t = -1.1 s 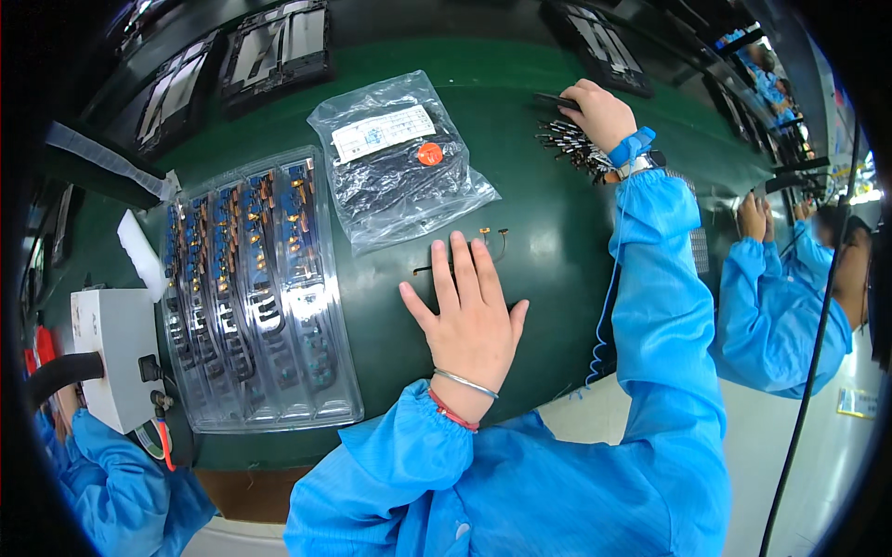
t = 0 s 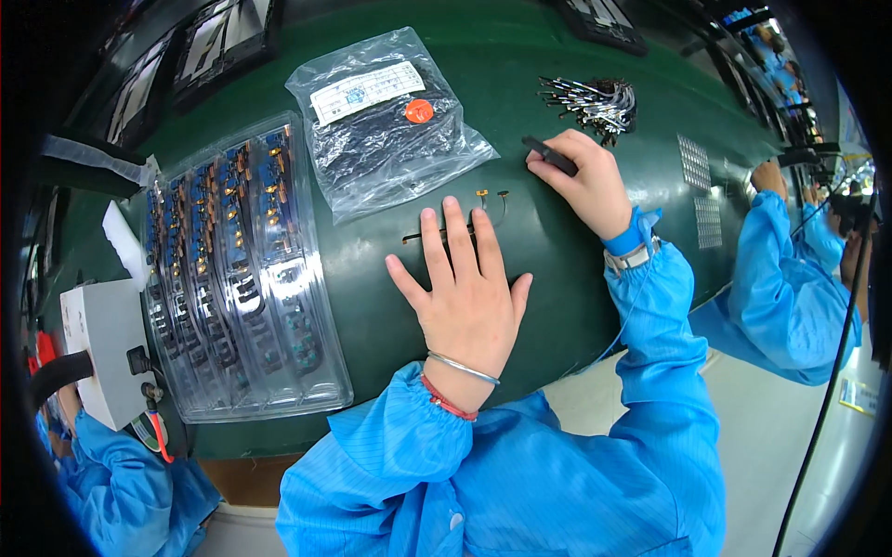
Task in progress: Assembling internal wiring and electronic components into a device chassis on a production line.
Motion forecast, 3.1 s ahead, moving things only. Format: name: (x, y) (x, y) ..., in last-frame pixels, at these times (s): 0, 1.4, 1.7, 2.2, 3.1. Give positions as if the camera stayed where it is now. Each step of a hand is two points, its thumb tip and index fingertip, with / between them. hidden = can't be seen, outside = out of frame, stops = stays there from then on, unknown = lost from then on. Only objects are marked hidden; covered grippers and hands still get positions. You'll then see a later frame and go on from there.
black tweezers: (551, 155) (511, 199) (509, 233) (508, 191) (651, 80)
thin black flex cable with connector: (445, 233) (449, 231) (448, 234) (445, 230) (480, 233)
left hand: (517, 275)/(478, 214) (520, 278)/(484, 215) (522, 278)/(484, 217) (520, 274)/(484, 214) (549, 299)/(562, 239)
right hand: (535, 163)/(534, 151) (500, 200)/(491, 185) (499, 214)/(493, 198) (499, 198)/(489, 180) (634, 81)/(634, 71)

